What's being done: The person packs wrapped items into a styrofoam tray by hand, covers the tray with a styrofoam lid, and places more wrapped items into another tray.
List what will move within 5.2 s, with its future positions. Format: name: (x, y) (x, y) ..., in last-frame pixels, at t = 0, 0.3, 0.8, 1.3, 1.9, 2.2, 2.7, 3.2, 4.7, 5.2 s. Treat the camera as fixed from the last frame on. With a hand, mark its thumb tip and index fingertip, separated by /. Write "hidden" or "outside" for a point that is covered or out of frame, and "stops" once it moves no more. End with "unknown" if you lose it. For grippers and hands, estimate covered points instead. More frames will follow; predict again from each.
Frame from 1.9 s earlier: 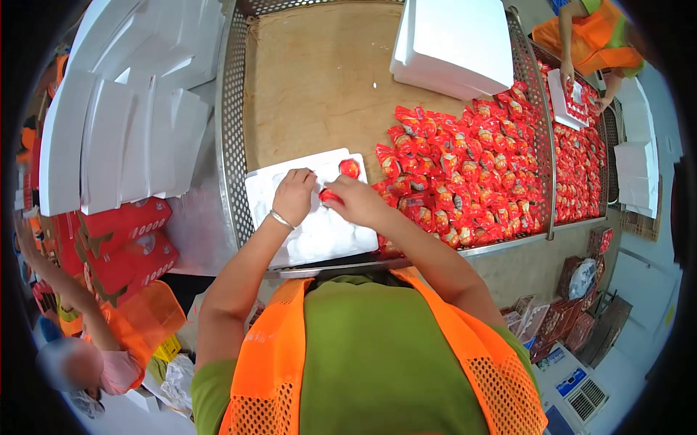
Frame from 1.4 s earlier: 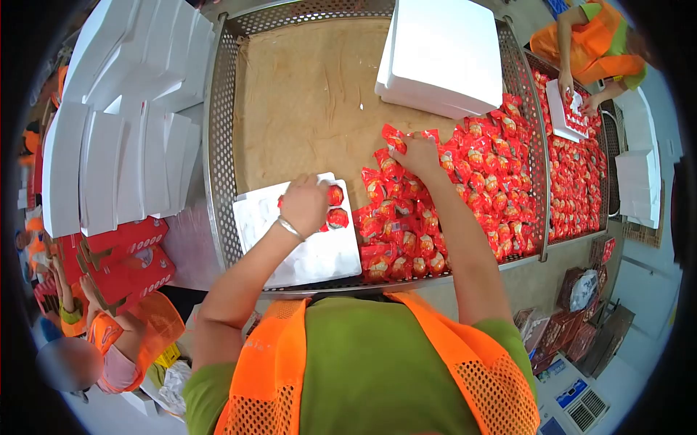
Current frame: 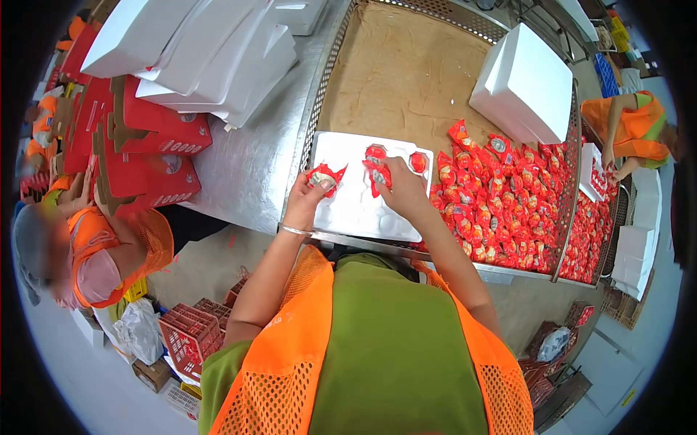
red wrapped egg packet: (325, 181) (327, 186) (343, 195) (408, 244) (448, 340) (417, 405) hidden hidden hidden hidden
red wrapped egg packet: hidden hidden hidden hidden hidden hidden hidden hidden (415, 157) (398, 158)
red wrapped egg packet: hidden hidden hidden hidden hidden hidden hidden hidden (364, 177) (342, 165)
left hand: (326, 181)/(322, 169) (330, 189)/(326, 173) (337, 197)/(342, 184) (400, 264)/(398, 225) (397, 233)/(393, 214) (399, 234)/(397, 216) (402, 244)/(400, 225) (397, 251)/(400, 235) (347, 174)/(359, 167) (326, 167)/(330, 161)
right hand: (379, 185)/(381, 166) (372, 185)/(376, 176) (370, 186)/(369, 173) (411, 249)/(415, 233) (453, 344)/(453, 338) (418, 410)/(420, 407) (470, 330)/(470, 324) (463, 243)/(480, 217) (427, 161)/(424, 148) (398, 164)/(405, 156)

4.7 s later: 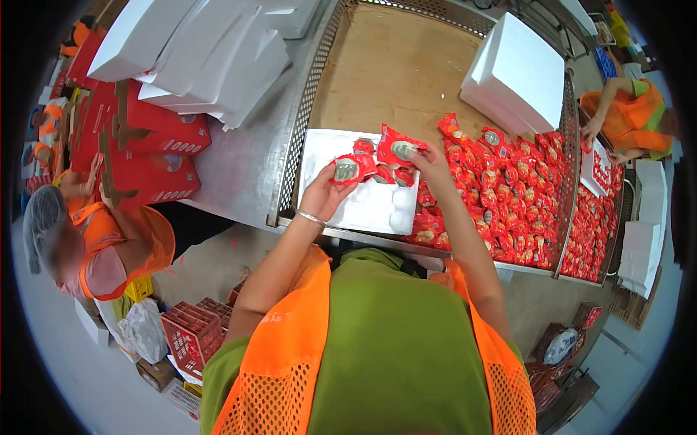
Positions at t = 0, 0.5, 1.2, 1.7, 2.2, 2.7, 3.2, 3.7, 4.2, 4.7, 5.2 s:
red wrapped egg packet: (401, 149) (385, 151) stops
red wrapped egg packet: (351, 170) (330, 159) (344, 146) stops
red wrapped egg packet: hidden hidden hidden (472, 221) (493, 217) (419, 185) (397, 195) stops
red wrapped egg packet: hidden hidden hidden hidden hidden (358, 181) (326, 169) (328, 167) (340, 167) stops
left hand: (331, 166)/(344, 159) (313, 160)/(317, 155) (339, 152)/(346, 144) (370, 151)/(372, 147) (428, 244)/(427, 229) (339, 178)/(358, 171) (316, 172)/(316, 159) (316, 167)/(315, 159) (333, 174)/(341, 162) (342, 173)/(345, 169) (449, 243)/(443, 229)
right hand: (411, 151)/(409, 139) (384, 156)/(391, 149) (448, 166)/(450, 158) (463, 226)/(473, 214) (509, 220)/(503, 211) (422, 183)/(421, 173) (397, 206)/(402, 192) (399, 204)/(405, 191) (400, 203)/(400, 193) (457, 228)/(460, 220) (460, 240)/(464, 230)

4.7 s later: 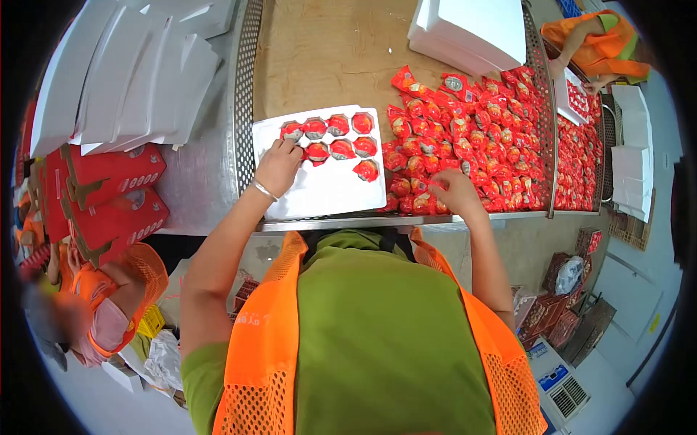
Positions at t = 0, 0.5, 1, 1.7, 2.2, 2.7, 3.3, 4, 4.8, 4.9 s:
red wrapped egg packet: hidden hidden (440, 191) (344, 164) (334, 171) (339, 169) (344, 172) stops
red wrapped egg packet: hidden hidden (425, 191) (275, 166) (264, 153) (268, 136) stops
red wrapped egg packet: (455, 84) (455, 84) (455, 84) (455, 84) (455, 84) (455, 84) (455, 84) (450, 87) (388, 138) (354, 157)
red wrapped egg packet: (407, 83) (407, 83) (407, 83) (407, 83) (407, 83) (407, 83) (407, 83) (410, 81) (300, 115) (282, 137)
left hand: (297, 162)/(298, 156) (429, 207)/(419, 192) (425, 210)/(417, 183) (265, 170)/(273, 160) (249, 163)/(257, 147) (264, 147)/(261, 134) (267, 145)/(271, 136) (422, 107)/(427, 92) (286, 107)/(292, 101) (263, 137)/(269, 128)
right hand: (433, 189)/(435, 179) (440, 200)/(443, 187) (440, 195)/(439, 185) (351, 174)/(351, 152) (342, 181)/(339, 174) (339, 180)/(344, 172) (358, 174)/(357, 163) (453, 90)/(455, 74) (388, 139)/(387, 130) (347, 162)/(357, 147)

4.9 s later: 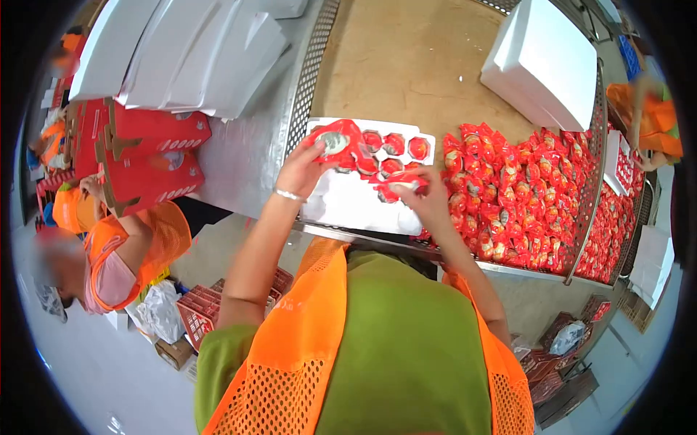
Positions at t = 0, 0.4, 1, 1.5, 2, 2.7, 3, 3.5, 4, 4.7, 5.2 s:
red wrapped egg packet: (403, 184) (354, 190) (362, 188) stops
red wrapped egg packet: (337, 142) (320, 166) (323, 158) stops
red wrapped egg packet: hidden hidden hidden hidden (464, 152) (332, 191) (332, 190) (340, 188) stops
red wrapped egg packet: hidden hidden hidden hidden hidden hidden hidden (465, 137) (433, 132) (301, 194) (324, 188)
left hand: (318, 142)/(327, 133) (299, 170)/(300, 156) (313, 170)/(325, 158) (318, 173)/(321, 168) (320, 187)/(311, 157) (311, 194)/(298, 170) (311, 193)/(297, 169) (311, 193)/(298, 169) (310, 192)/(297, 169) (308, 192)/(290, 167) (315, 190)/(301, 169)
right hand: (396, 188)/(408, 174) (358, 196)/(362, 188) (360, 197)/(363, 194) (397, 198)/(398, 186) (457, 159)/(462, 143) (343, 203)/(340, 190) (341, 196)/(340, 187) (451, 143)/(460, 136) (469, 133)/(445, 131) (314, 192)/(313, 182) (359, 182)/(362, 163)

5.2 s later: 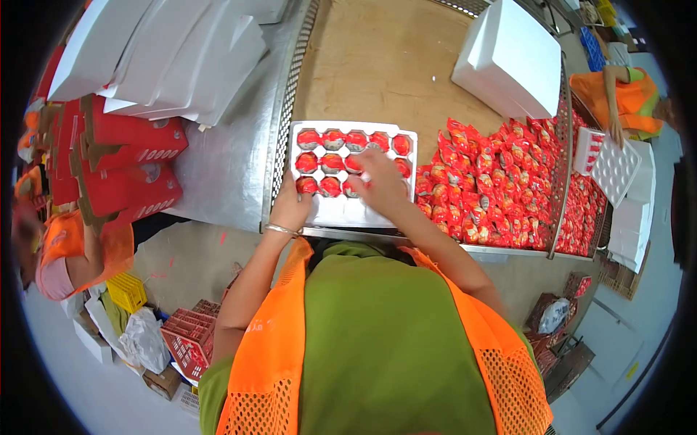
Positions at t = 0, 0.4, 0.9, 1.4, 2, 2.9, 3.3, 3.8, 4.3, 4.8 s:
white styrofoam tray with pockets: (353, 175) (353, 175) (353, 175) (354, 176) (361, 152) (366, 146) stops
red wrapped egg packet: hidden (427, 179) (420, 205) (394, 213) (420, 167) stops
red wrapped egg packet: hidden hidden hidden hidden hidden (447, 188) (397, 172) stops
red wrapped egg packet: hidden hidden hidden hidden hidden hidden (372, 199) (350, 178) (362, 180) (351, 182)
left hand: (305, 191)/(288, 171) (308, 192)/(287, 174) (308, 190)/(287, 172) (307, 191)/(286, 170) (321, 183)/(303, 158) (420, 233)/(414, 221) (367, 209)/(375, 194) (355, 186)/(349, 168) (362, 193)/(364, 185) (358, 200)/(359, 192)
right hand: (353, 178)/(355, 159) (422, 192)/(422, 175) (422, 212)/(421, 193) (397, 218)/(398, 214) (436, 150)/(418, 151) (465, 184)/(455, 176) (398, 180)/(400, 163) (401, 176)/(401, 171) (440, 202)/(434, 196) (436, 227)/(426, 216)

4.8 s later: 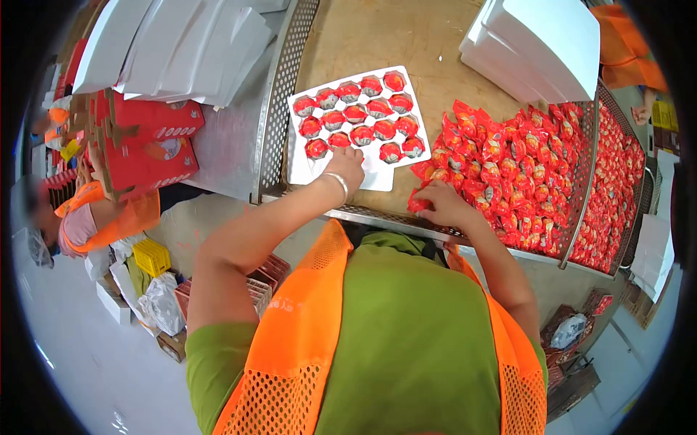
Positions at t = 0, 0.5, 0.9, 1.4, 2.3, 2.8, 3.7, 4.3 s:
red wrapped egg packet: (420, 202) (409, 174) (366, 158) (367, 158) (367, 158) (367, 158) (367, 158) hidden
red wrapped egg packet: hidden hidden hidden hidden (384, 171) (313, 167) (321, 170) (321, 170)
left hand: (343, 177)/(346, 170) (344, 170)/(349, 164) (341, 170)/(346, 163) (361, 172)/(363, 162) (353, 187)/(353, 177) (314, 175)/(296, 157) (325, 172)/(306, 164) (329, 168)/(307, 158)
right hand: (425, 213)/(416, 201) (418, 170)/(411, 158) (365, 167)/(364, 157) (396, 165)/(393, 154) (396, 172)/(388, 156) (319, 180)/(316, 170) (363, 167)/(367, 157) (342, 173)/(342, 163)

